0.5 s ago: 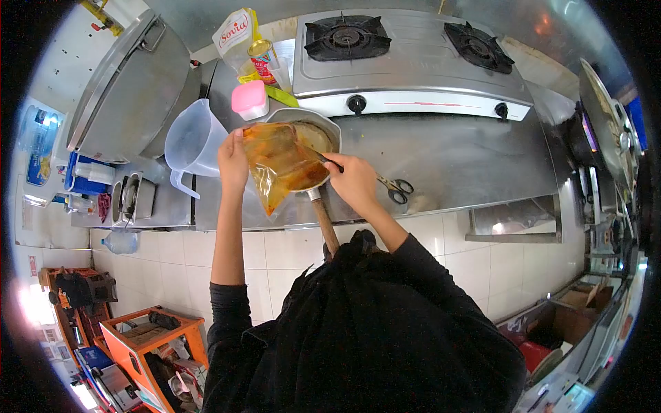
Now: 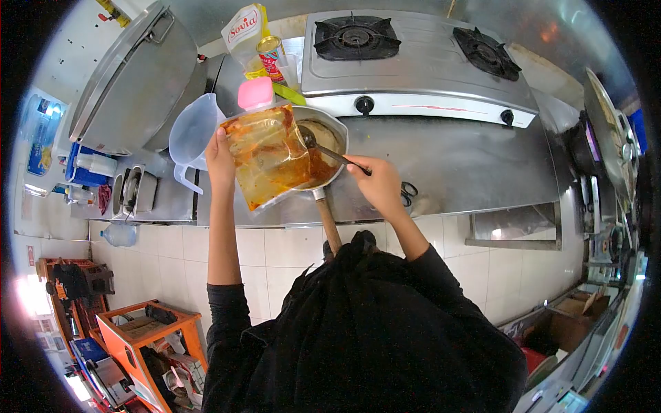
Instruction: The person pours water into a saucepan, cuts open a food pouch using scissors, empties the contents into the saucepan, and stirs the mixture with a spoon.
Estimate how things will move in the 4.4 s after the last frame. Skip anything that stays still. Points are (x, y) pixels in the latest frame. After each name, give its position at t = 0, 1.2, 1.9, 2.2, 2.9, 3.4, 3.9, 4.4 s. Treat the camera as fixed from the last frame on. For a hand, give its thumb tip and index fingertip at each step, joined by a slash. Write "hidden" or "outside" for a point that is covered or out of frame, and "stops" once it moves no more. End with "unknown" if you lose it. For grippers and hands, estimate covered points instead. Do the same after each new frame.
sauce-stained plastic food pouch: (265, 155) (262, 155) (286, 148) (282, 149) (260, 144) (226, 155) (201, 224) (205, 226)
dark-handled spoon: (332, 154) (332, 160) (312, 157) (318, 155) (334, 145) (317, 159) (318, 173) (307, 147)
left hand: (220, 128)/(236, 127) (218, 124)/(236, 122) (255, 135)/(269, 127) (242, 134)/(260, 126) (219, 137)/(236, 124) (191, 178)/(193, 157) (182, 255)/(183, 231) (186, 257)/(189, 233)
right hand: (350, 166)/(348, 157) (357, 169)/(351, 158) (332, 168)/(328, 159) (340, 167)/(337, 158) (358, 162)/(355, 152) (338, 172)/(329, 164) (336, 178)/(331, 175) (326, 158)/(321, 152)

